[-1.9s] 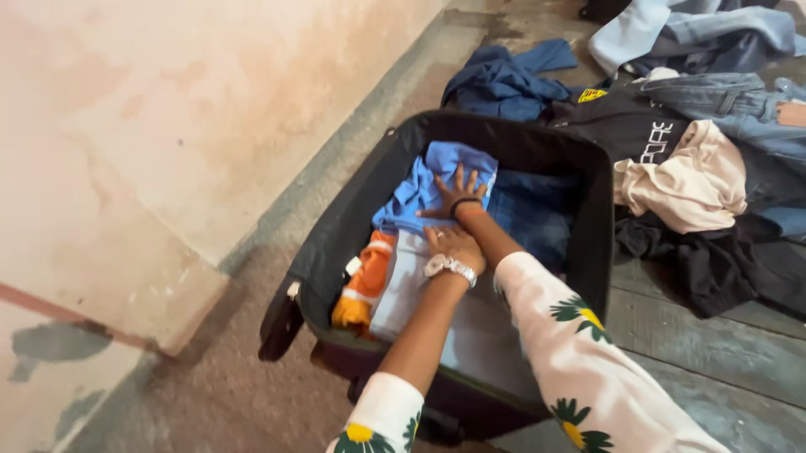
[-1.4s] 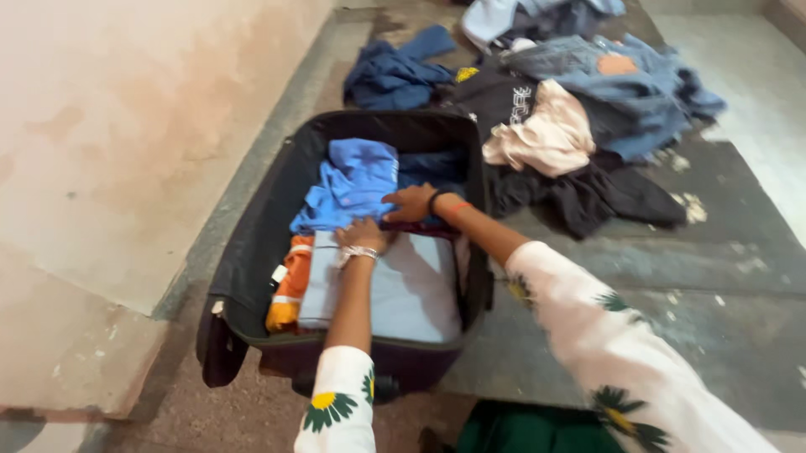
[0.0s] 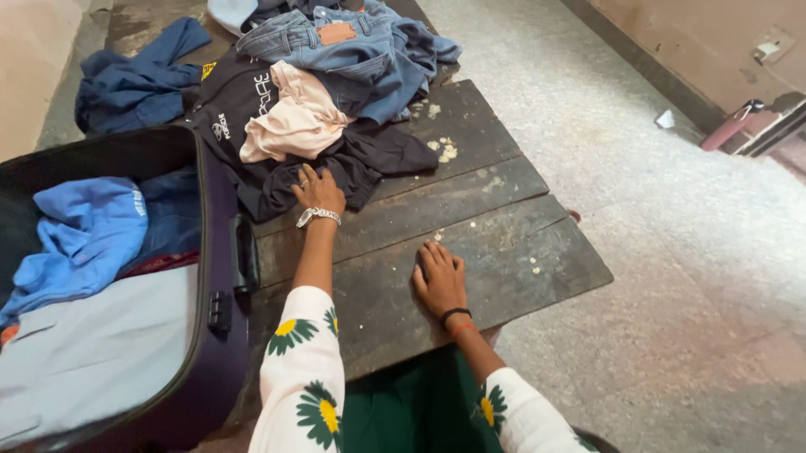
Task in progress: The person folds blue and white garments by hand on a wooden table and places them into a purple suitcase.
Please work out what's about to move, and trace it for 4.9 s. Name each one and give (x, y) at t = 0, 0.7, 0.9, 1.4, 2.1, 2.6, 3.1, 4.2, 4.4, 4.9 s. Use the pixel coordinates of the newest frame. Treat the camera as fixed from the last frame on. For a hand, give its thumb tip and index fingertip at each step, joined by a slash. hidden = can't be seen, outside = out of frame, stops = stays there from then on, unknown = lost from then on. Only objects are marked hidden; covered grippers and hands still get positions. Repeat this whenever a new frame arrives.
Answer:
cream t-shirt: (296, 118) (296, 118) (296, 115) (300, 140) (304, 141) (355, 249) (353, 238) (379, 324) (377, 314) (408, 310)
left hand: (336, 189)/(321, 167) (337, 175)/(321, 152) (346, 178)/(324, 153) (361, 220)/(334, 200) (363, 216)/(330, 199) (402, 360)/(374, 338) (394, 309)/(365, 283) (339, 305)/(328, 303) (346, 301)/(324, 282) (346, 304)/(323, 289)
right hand: (418, 269)/(422, 249) (417, 267)/(422, 247) (419, 266)/(424, 245) (417, 269)/(421, 248) (419, 269)/(423, 248) (420, 272)/(424, 251) (421, 273)/(424, 253) (388, 309)/(391, 302) (400, 269)/(389, 249) (472, 286)/(481, 266)

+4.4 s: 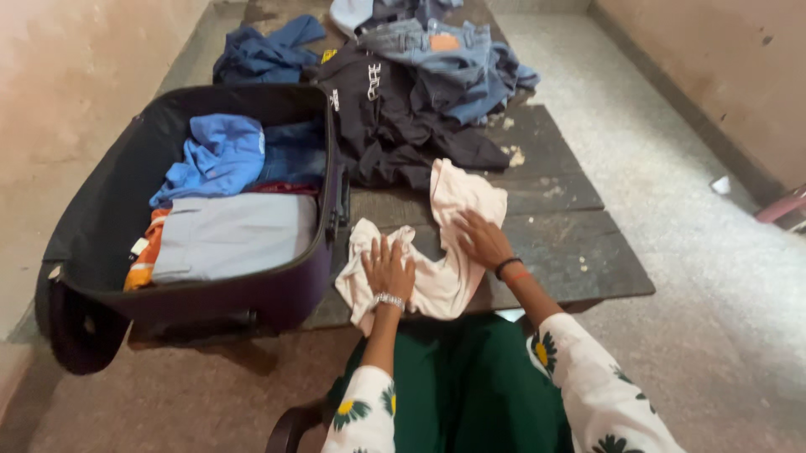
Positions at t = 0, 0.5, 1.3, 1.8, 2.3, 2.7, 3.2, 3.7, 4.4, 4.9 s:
cream t-shirt: (438, 271) (466, 271) (469, 274) (463, 260) (457, 249) (465, 261) (475, 277) (482, 260) (476, 209) (474, 203)
left hand: (411, 258)/(395, 239) (411, 259)/(395, 243) (409, 252)/(395, 242) (405, 247)/(390, 236) (407, 248)/(391, 236) (407, 248)/(393, 238) (403, 256)/(393, 247) (400, 251)/(393, 236) (402, 200)/(396, 186) (391, 196)/(394, 184)
right hand: (463, 241)/(457, 222) (522, 270)/(533, 255) (481, 217)/(500, 213) (441, 159)/(481, 151) (429, 142)/(471, 137) (498, 189)/(500, 187) (539, 260)/(549, 243) (549, 231)/(570, 226) (539, 186)/(562, 180) (518, 193)/(539, 173)

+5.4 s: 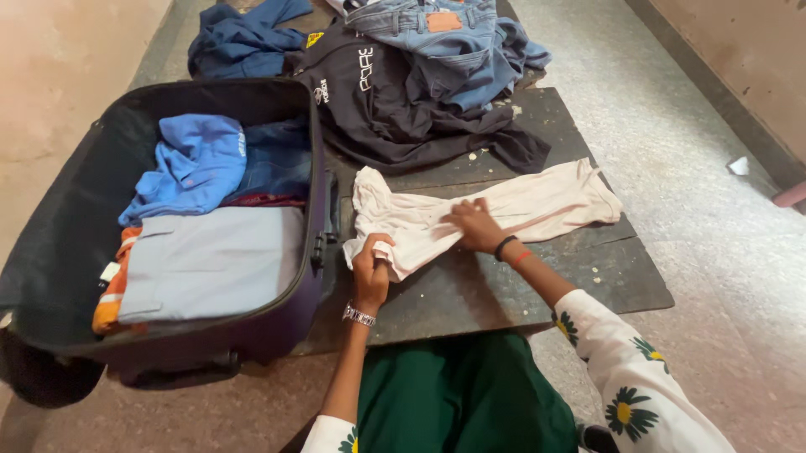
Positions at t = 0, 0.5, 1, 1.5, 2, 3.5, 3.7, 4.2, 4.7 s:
cream t-shirt: (485, 214) (468, 246) (479, 263) (485, 276) (489, 284) (499, 318) (508, 329) (498, 327) (482, 313)
left hand: (380, 251)/(390, 245) (376, 299)/(381, 302) (381, 328)/(380, 319) (377, 348)/(375, 336) (371, 353)/(368, 342) (378, 433)/(387, 427) outside/(392, 435) (405, 328)/(396, 312) (401, 249)/(363, 226)
right hand: (459, 236)/(438, 216) (570, 244)/(559, 231) (613, 275)/(622, 259) (639, 290)/(629, 277) (657, 304)/(651, 287) (692, 363)/(676, 341) (693, 373)/(672, 351) (624, 305)/(617, 287) (568, 260)/(569, 242)

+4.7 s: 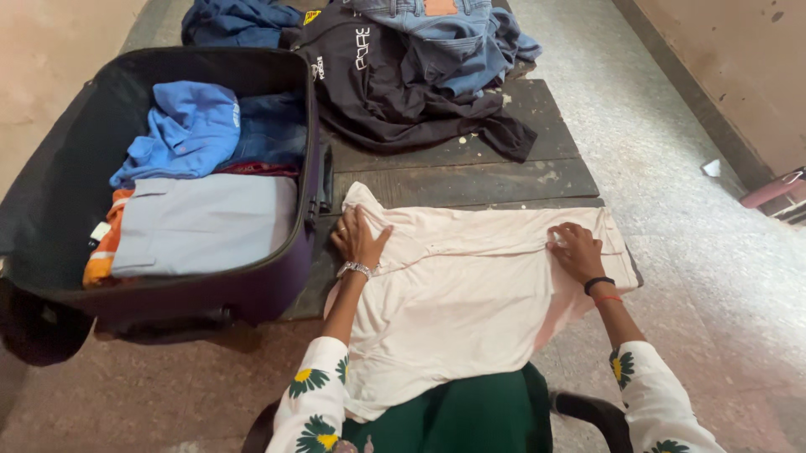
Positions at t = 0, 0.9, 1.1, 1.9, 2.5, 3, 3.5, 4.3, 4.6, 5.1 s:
cream t-shirt: (466, 292) (460, 285) (467, 287) (468, 282) (469, 283) (464, 276) (472, 271) (467, 271) (459, 268) (463, 266)
left hand: (391, 229)/(357, 206) (382, 194)/(359, 178) (374, 182)/(352, 163) (390, 207)/(373, 188) (395, 253)/(390, 225) (388, 142)/(388, 136) (400, 199)/(386, 181) (396, 197)/(383, 177) (397, 191)/(380, 169) (398, 186)/(381, 166)
right hand: (549, 247)/(551, 230) (574, 248)/(570, 236) (581, 222)/(579, 215) (562, 214)/(567, 207) (562, 223)/(564, 221) (564, 207)/(568, 201) (559, 215)/(567, 205) (545, 194)/(555, 181) (537, 193)/(550, 177) (535, 183)/(547, 167)

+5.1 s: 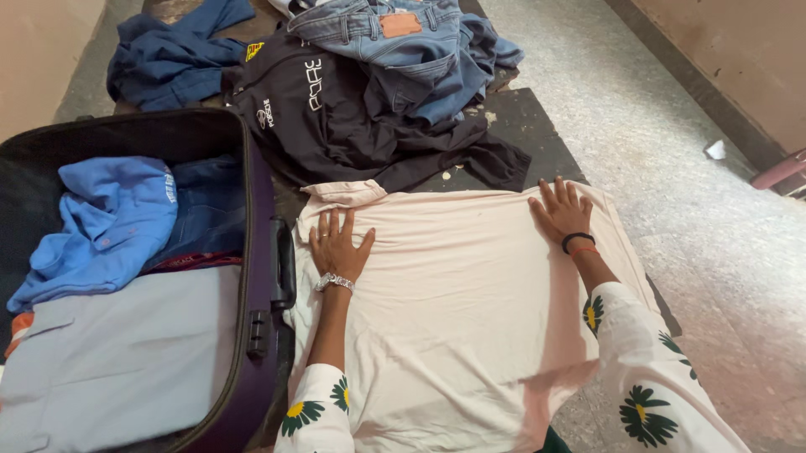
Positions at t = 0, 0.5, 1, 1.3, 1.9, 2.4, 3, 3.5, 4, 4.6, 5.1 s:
cream t-shirt: (460, 312) (460, 309) (458, 304) (463, 300) stops
left hand: (373, 231)/(350, 209) (372, 227)/(348, 206) (370, 221)/(346, 201) (373, 241)/(353, 218) (382, 308)/(364, 283) (385, 305)/(365, 278) (366, 423)/(322, 412) (362, 417)/(335, 414) (350, 437)/(342, 425) outside/(312, 438) outside/(358, 442)
right hand: (532, 203)/(543, 181) (530, 194)/(541, 172) (527, 185)/(542, 163) (504, 245)/(508, 214) (532, 310)/(535, 275) (612, 302)/(635, 278) (619, 326)/(615, 316) (615, 352)/(608, 344) (612, 354)/(608, 350) (613, 378)/(610, 366) (610, 387)/(602, 378)

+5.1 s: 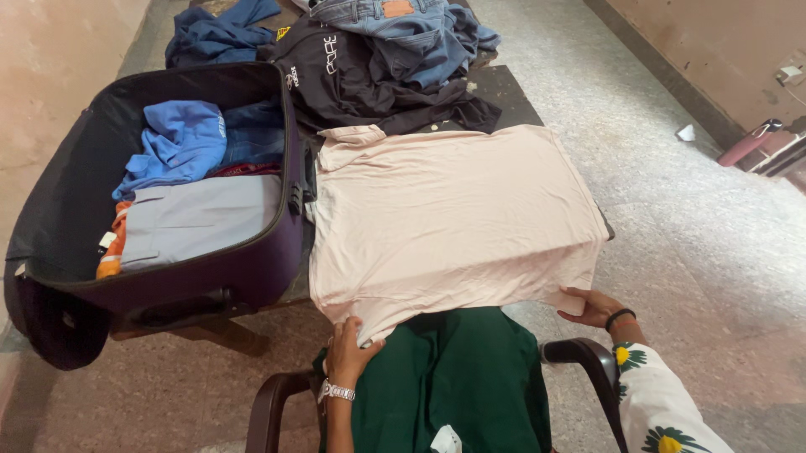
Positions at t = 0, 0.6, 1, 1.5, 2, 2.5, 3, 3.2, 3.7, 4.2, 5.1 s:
left hand: (382, 342)/(360, 320) (362, 322)/(358, 315) (359, 336)/(351, 322) (352, 329)/(345, 322) (358, 327)/(349, 319) (359, 326)/(348, 319) (358, 326)/(348, 319) (357, 326)/(347, 320) (358, 327)/(346, 319) (358, 328)/(348, 320) (358, 320)/(348, 309)
right hand: (562, 285)/(559, 287) (567, 281)/(566, 279) (578, 273)/(578, 268) (589, 270)/(587, 266) (590, 270)/(589, 270) (594, 268)/(595, 268) (593, 268)/(592, 267) (592, 268)/(592, 267) (591, 268)/(591, 267) (591, 268)/(590, 265) (628, 242)/(619, 232)

